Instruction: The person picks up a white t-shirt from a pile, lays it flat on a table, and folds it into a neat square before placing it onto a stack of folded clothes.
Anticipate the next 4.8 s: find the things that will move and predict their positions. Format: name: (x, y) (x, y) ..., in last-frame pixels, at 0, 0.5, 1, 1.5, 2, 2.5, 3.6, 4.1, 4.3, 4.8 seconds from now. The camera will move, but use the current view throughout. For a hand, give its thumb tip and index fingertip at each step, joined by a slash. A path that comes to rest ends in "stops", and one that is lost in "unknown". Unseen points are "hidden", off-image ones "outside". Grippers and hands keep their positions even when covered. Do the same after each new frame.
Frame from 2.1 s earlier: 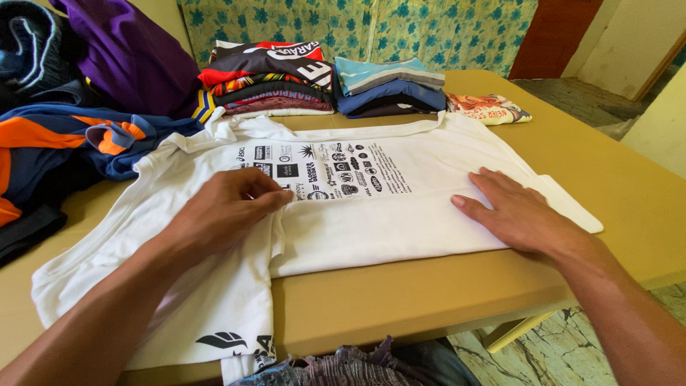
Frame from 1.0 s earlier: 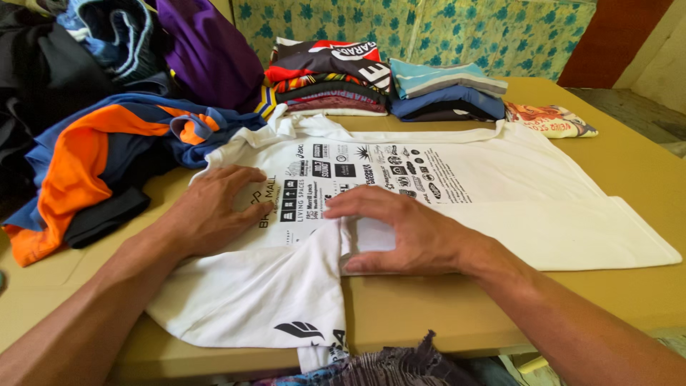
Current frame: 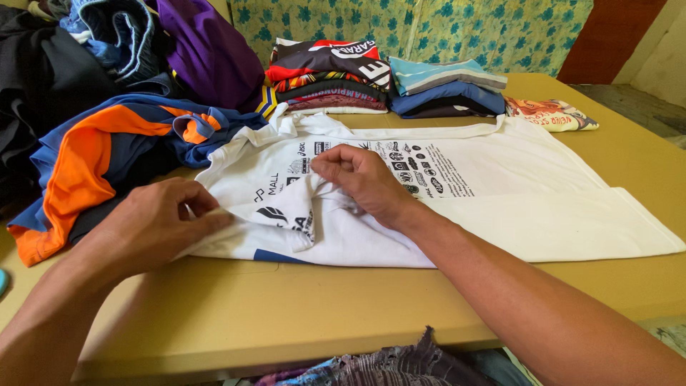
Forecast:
white t-shirt with black logos: (420, 191) (422, 190) (425, 191) (427, 194) (441, 193) (440, 193) (398, 204) (404, 198) (404, 198) (416, 194)
left hand: (233, 217)/(207, 215) (223, 203)/(200, 192) (197, 202)/(179, 203) (255, 206)/(246, 193) (259, 195)/(250, 196) (297, 164)/(288, 157) (268, 150)/(271, 145) (321, 178)/(320, 153) (306, 174)/(304, 167) (289, 173)/(287, 158)
right hand: (318, 169)/(314, 170) (317, 186)/(316, 184) (341, 153)/(330, 158) (341, 168)/(340, 157) (370, 165)/(371, 151) (365, 177)/(366, 161) (378, 153)/(376, 143) (458, 201)/(453, 197) (462, 196)/(463, 194) (451, 192)/(444, 178)

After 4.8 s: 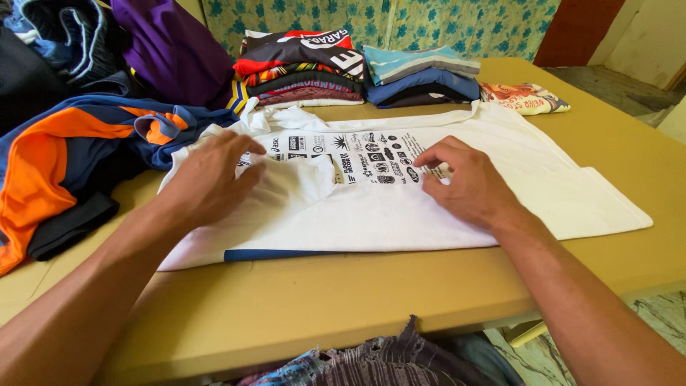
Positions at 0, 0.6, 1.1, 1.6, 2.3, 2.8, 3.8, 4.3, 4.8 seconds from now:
white t-shirt with black logos: (391, 184) (375, 165) (410, 184) (420, 183) (420, 183) (421, 183) (421, 176) (417, 174) (415, 174)
left hand: (261, 169)/(259, 153) (208, 214)/(207, 191) (251, 161)/(239, 154) (225, 127)/(216, 127) (222, 126)/(214, 123) (213, 141)/(219, 136) (212, 196)/(219, 185) (214, 188)/(216, 176) (220, 184)/(209, 159)
right hand: (426, 181)/(419, 167) (361, 204)/(362, 184) (325, 165)/(339, 161) (334, 152)/(342, 147) (337, 157)/(326, 143) (334, 157)/(329, 153) (340, 204)/(329, 197) (328, 209)/(329, 212) (331, 202)/(336, 191)

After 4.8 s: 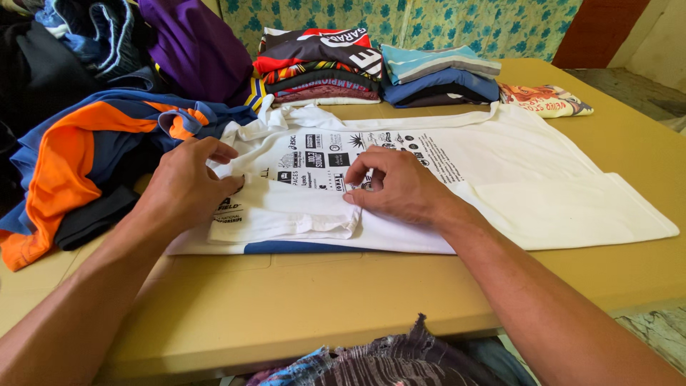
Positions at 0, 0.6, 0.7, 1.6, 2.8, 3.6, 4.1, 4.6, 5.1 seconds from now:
white t-shirt with black logos: (434, 174) (411, 176) (414, 176) (408, 187) (419, 189) (405, 195) (402, 197) (394, 201) (385, 200)
left hand: (238, 180)/(228, 156) (284, 218)/(275, 174) (287, 219)/(276, 173) (272, 220)/(276, 185) (192, 224)/(159, 229) (164, 244)/(145, 227) (207, 217)/(190, 211) stops
right hand: (348, 200)/(353, 189) (331, 230)/(328, 212) (330, 228)/(329, 210) (474, 181)/(471, 161) (316, 213)/(321, 204) (285, 220)/(285, 197) (262, 234)/(260, 213) (245, 232)/(247, 211) (241, 260)/(239, 232)

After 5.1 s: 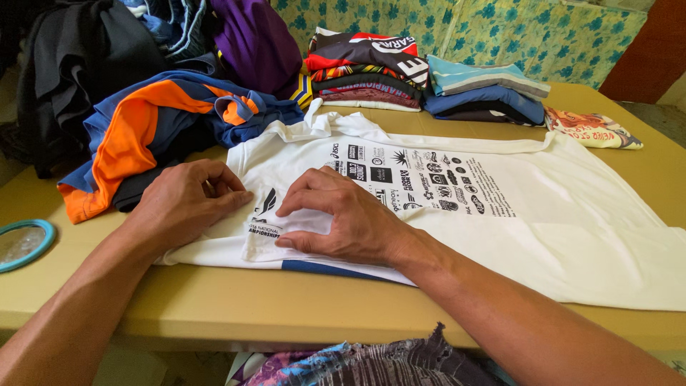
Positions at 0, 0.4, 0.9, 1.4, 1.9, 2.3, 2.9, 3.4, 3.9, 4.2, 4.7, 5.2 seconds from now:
white t-shirt with black logos: (429, 209) (423, 211) (424, 214) (426, 209) (447, 203) (473, 196) (477, 201) (472, 201) (473, 200) (475, 200) (442, 205) (438, 207)
left hand: (250, 200)/(233, 196) (250, 200)/(225, 200) (230, 189)/(220, 169) (212, 205)/(206, 184) (262, 211)/(277, 185) (276, 193)/(263, 192) (281, 182)/(266, 183) (279, 173)/(261, 181) (279, 179)/(261, 185) (284, 186)/(281, 168) (295, 245)/(305, 189) (285, 229)/(302, 185)
right hand: (285, 248)/(285, 221) (286, 206)/(291, 187) (290, 191)/(298, 183) (296, 204)/(299, 192) (360, 208)/(346, 203) (386, 208)/(389, 210) (387, 202)/(387, 206) (387, 196)/(390, 204) (384, 198)/(389, 205) (381, 207)/(373, 191) (351, 266)/(339, 217) (334, 273)/(327, 207)

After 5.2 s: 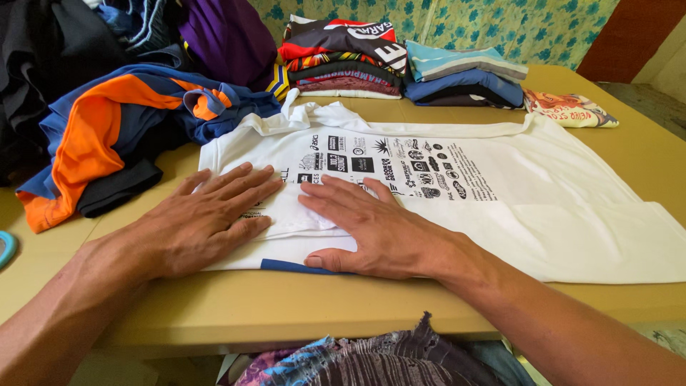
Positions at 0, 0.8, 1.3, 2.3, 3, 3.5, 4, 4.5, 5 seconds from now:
white t-shirt with black logos: (418, 193) (423, 199) (425, 203) (425, 198) (413, 205) (422, 220) (418, 214) (412, 215) (403, 209)
left hand: (263, 223)/(280, 177) (346, 219)/(348, 175) (409, 213)/(407, 177) (406, 218)/(404, 176) (362, 189)/(358, 150) (363, 173)/(353, 149) (357, 132)/(351, 109) (355, 122)/(350, 101) (369, 135)/(367, 114)
right hand: (314, 265)/(306, 198) (444, 208)/(440, 170) (563, 208)/(566, 187) (579, 211)/(627, 203) (548, 182)/(571, 162) (551, 174)/(556, 163) (549, 147)/(555, 137) (549, 139)/(564, 127) (519, 140)/(535, 124)

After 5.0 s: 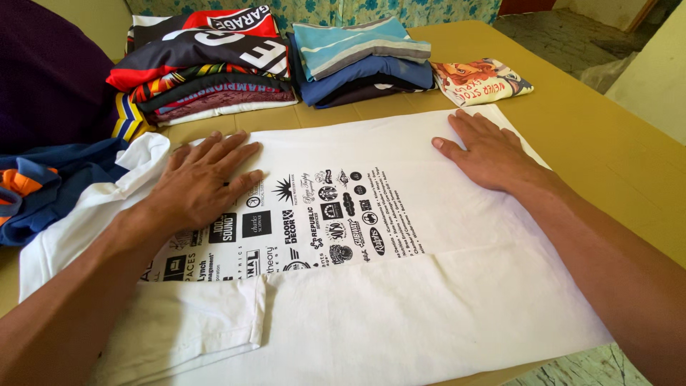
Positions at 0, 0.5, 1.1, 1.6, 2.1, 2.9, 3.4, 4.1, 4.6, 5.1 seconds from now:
white t-shirt with black logos: (322, 252) (325, 251) (329, 248) (329, 253) (331, 265) (345, 282) (337, 284) (324, 274) (316, 272) (326, 250)
left hand: (255, 177)/(253, 145) (284, 180)/(275, 144) (275, 155)/(273, 129) (267, 153)/(266, 132) (256, 181)/(253, 163) (247, 243)/(247, 221) (247, 266)/(257, 240) (285, 262)/(291, 226) (284, 263)/(284, 221) (307, 242)/(300, 205)
right hand: (438, 143)/(455, 117) (437, 144)/(453, 118) (448, 128)/(444, 112) (461, 131)/(467, 124) (497, 162)/(502, 149) (566, 218)/(562, 211) (594, 209)/(577, 206) (484, 200)/(507, 164) (490, 198)/(516, 163) (495, 179)/(516, 148)

